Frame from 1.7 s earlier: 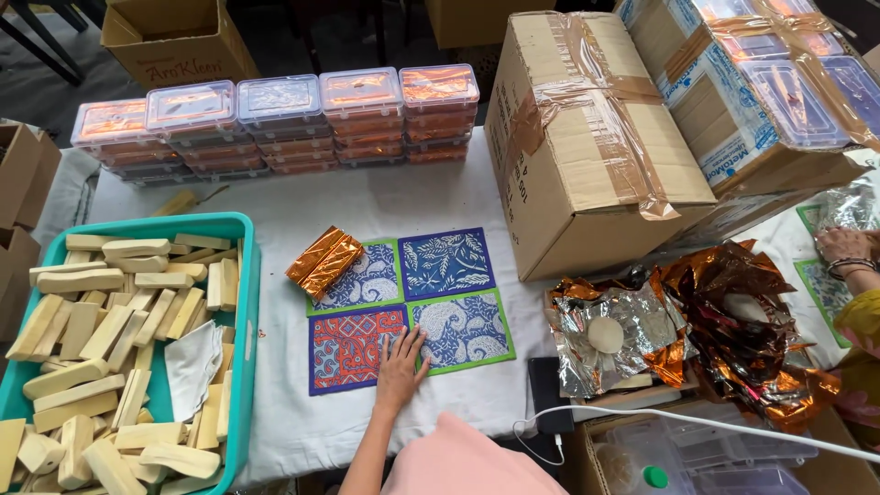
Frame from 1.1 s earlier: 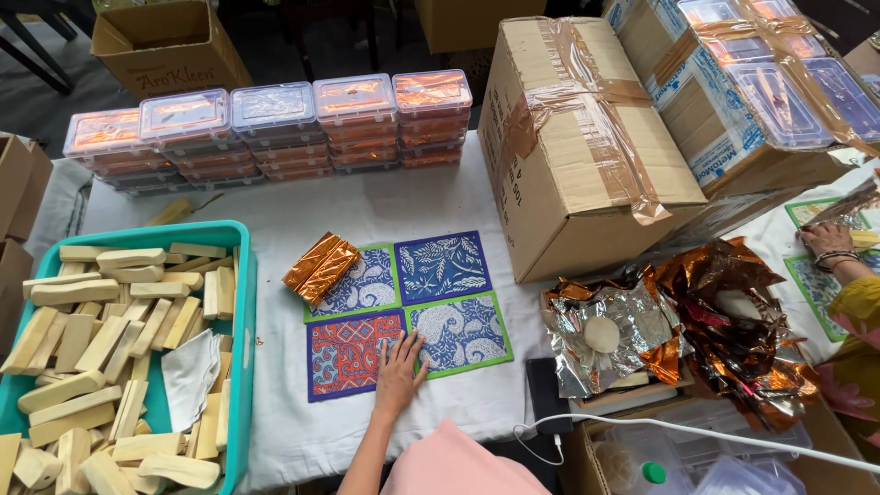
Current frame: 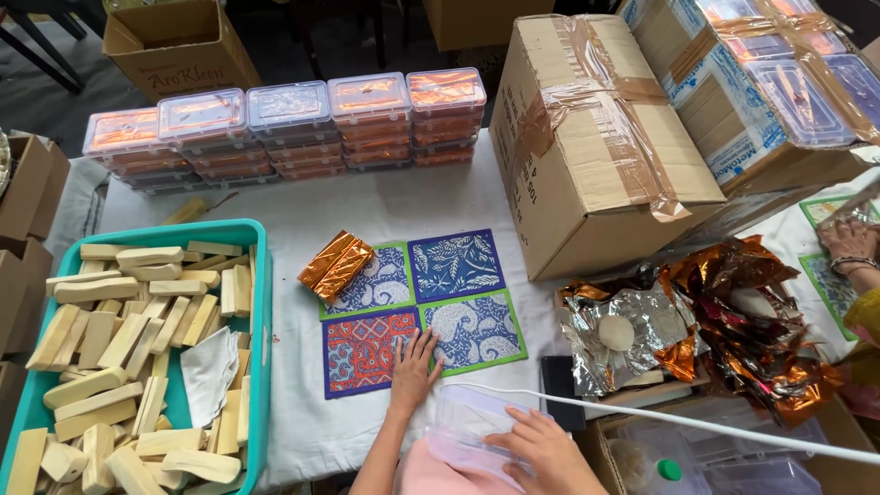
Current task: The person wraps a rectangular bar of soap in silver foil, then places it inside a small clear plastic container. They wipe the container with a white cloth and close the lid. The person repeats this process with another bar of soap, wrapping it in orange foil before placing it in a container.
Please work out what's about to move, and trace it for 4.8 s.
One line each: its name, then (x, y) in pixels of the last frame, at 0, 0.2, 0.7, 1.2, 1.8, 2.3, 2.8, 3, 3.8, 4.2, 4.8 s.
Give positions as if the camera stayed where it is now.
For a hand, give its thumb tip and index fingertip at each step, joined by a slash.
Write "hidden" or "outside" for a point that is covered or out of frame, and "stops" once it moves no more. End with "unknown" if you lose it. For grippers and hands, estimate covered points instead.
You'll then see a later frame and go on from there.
clear plastic container with hinged lid: (478, 432) (516, 432) (606, 454) (617, 491) (450, 431) (441, 302) (427, 305) (423, 306) stops
left hand: (443, 360)/(436, 333) (442, 362)/(435, 335) (533, 392)/(541, 363) (552, 426)/(561, 413) (614, 417)/(611, 367) (459, 378)/(444, 356) (404, 340)/(386, 312) (400, 333)/(392, 306) (411, 319)/(393, 275) (409, 317)/(397, 278) (191, 344)/(171, 339)
right hand: (512, 472)/(493, 439) (545, 471)/(525, 435) outside/(632, 457) outside/(671, 492) (497, 461)/(500, 421) (462, 317)/(466, 313) (420, 334)/(423, 335) (416, 340)/(420, 334) (424, 339)/(417, 331) (407, 345)/(412, 312) (406, 349)/(411, 315)

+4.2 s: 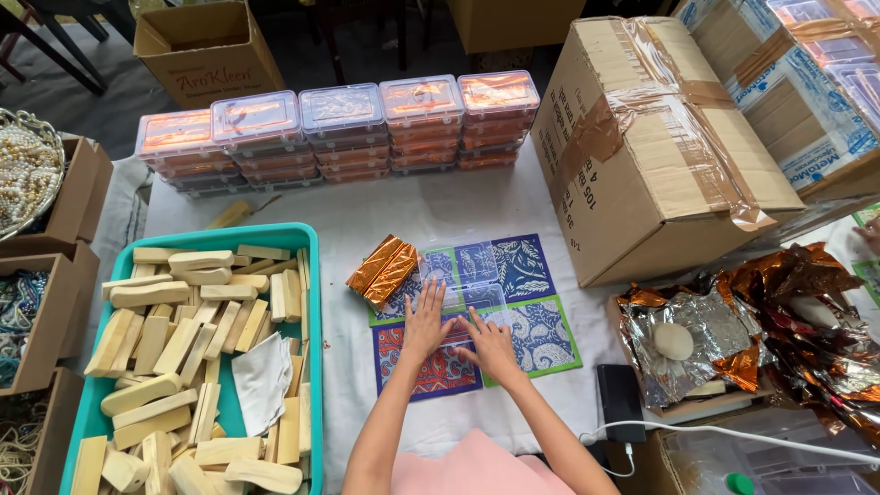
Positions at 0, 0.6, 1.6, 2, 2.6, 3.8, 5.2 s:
white cloth: (260, 378) (260, 378) (318, 309) (492, 309) (475, 311) (466, 316) (446, 325)
left hand: (454, 323)/(442, 283) (243, 353)/(223, 347) (334, 315)/(324, 321) (473, 293)/(469, 285) (459, 342)/(424, 308) stops
right hand: (455, 351)/(460, 318) (454, 356)/(458, 321) (452, 356)/(458, 321) (455, 353)/(464, 315) (468, 357)/(469, 337) (480, 319)/(480, 317) (456, 335)/(450, 332)

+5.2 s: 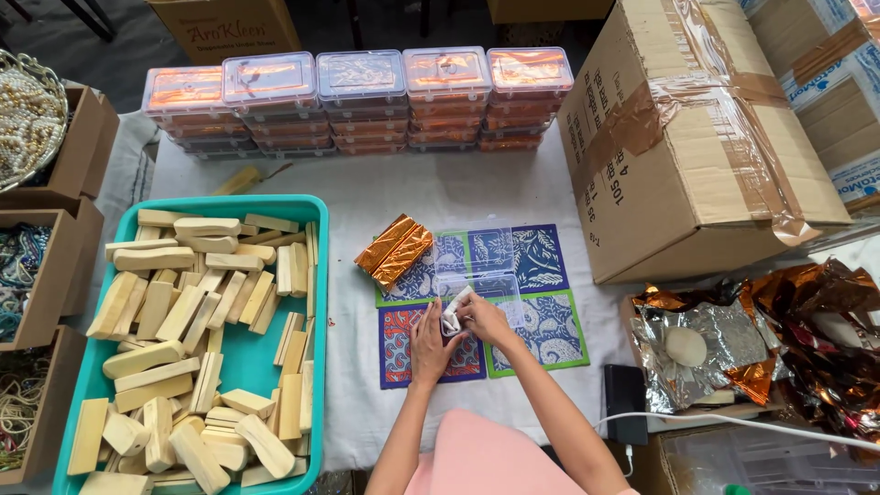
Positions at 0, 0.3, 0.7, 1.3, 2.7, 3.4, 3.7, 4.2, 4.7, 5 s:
white cloth: (454, 312) (488, 308) (455, 312) (462, 299) (486, 294) (467, 311) (446, 308) (477, 299) (484, 302) (451, 311)
right hand: (463, 323)/(457, 319) (495, 321)/(488, 317) (465, 322)/(458, 316) (465, 298)/(469, 292) (494, 299)/(482, 285) (472, 316)/(472, 314) (450, 314)/(447, 314) (487, 301)/(477, 286) (491, 305)/(488, 301) (459, 322)/(454, 318)

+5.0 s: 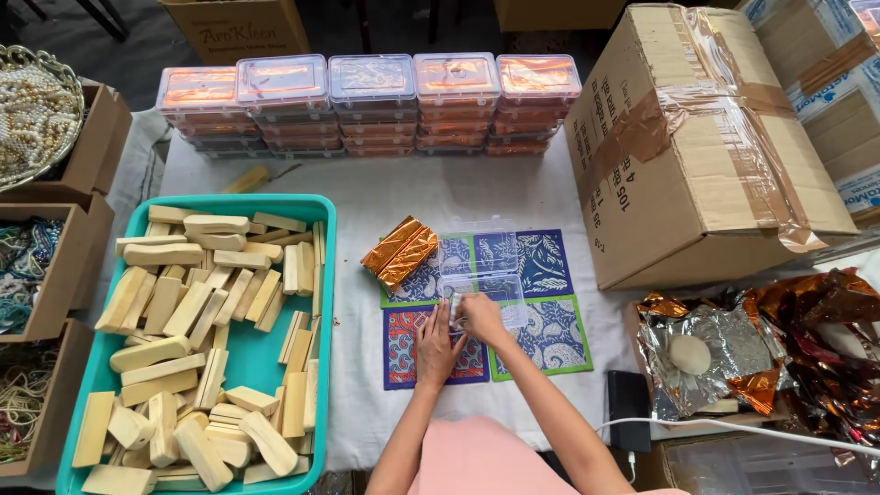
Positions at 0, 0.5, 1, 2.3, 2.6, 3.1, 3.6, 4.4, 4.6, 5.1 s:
white cloth: (455, 311) (469, 303) (492, 308) (483, 311) (456, 312) (464, 308) (384, 311) (244, 353) stops
left hand: (467, 335)/(443, 300) (470, 334)/(440, 299) (471, 333)/(442, 298) (469, 334)/(442, 300) (467, 335)/(445, 302) (439, 317)/(434, 300) (378, 333)/(373, 330) (283, 360)/(279, 349) (360, 310)/(357, 299) (414, 267)/(402, 248)
right hand: (463, 322)/(458, 318) (476, 305)/(465, 289) (499, 310)/(494, 297) (484, 312)/(488, 305) (463, 318)/(464, 310) (483, 303)/(472, 294) (473, 314)/(477, 299) (479, 332)/(471, 323) stops

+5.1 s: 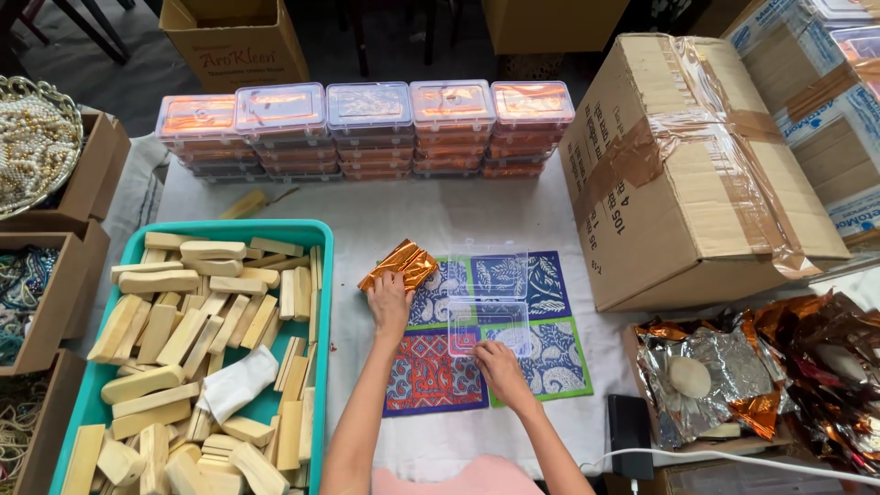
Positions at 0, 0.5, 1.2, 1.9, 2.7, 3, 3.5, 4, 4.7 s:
orange foil-wrapped bar: (410, 274) (412, 277) (418, 303) (473, 311) (473, 324) (475, 323) (482, 322) (496, 320) (520, 304)
left hand: (412, 292)/(399, 273) (416, 298)/(398, 275) (419, 306)/(395, 301) (470, 317)/(456, 304) (471, 327)/(453, 314) (480, 332)/(451, 318) (491, 341)/(461, 322) (493, 345)/(469, 315) (469, 357)/(460, 341)
right hand: (477, 360)/(471, 352) (477, 362)/(468, 354) (477, 343)/(477, 324) (501, 318)/(492, 316) (493, 329)/(500, 308) (494, 326)/(491, 316) (489, 327)/(491, 318) (515, 320)/(506, 318) (534, 305)/(532, 296)

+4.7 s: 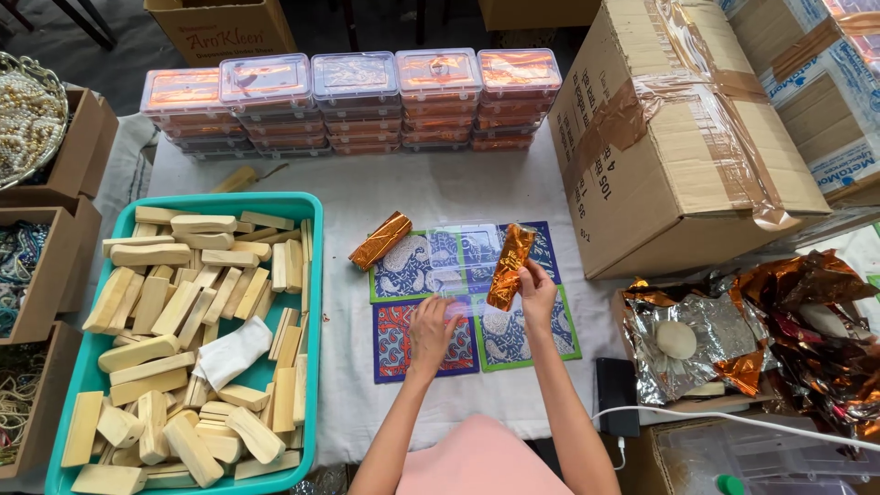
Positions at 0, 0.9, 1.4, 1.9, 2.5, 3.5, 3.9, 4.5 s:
orange foil-wrapped bar: (510, 267) (469, 298) (466, 305) (467, 307) (467, 303) (474, 304) stops
orange foil-wrapped bar: (381, 239) (381, 239) (381, 239) (381, 239) (381, 239) (399, 221) (461, 266) (464, 279)
left hand: (460, 316)/(451, 301) (458, 324)/(453, 319) (459, 324)/(445, 310) (465, 323)/(452, 296) (464, 319)/(448, 288) (406, 234)/(378, 217) (460, 266)/(435, 252) (464, 278)/(440, 272)
right hand: (523, 266)/(522, 259) (476, 294)/(469, 283) (475, 294)/(466, 291) (475, 298)/(472, 291) (476, 293)/(475, 273) (478, 284)/(479, 266) (489, 263)/(467, 263) (500, 282)/(474, 278)

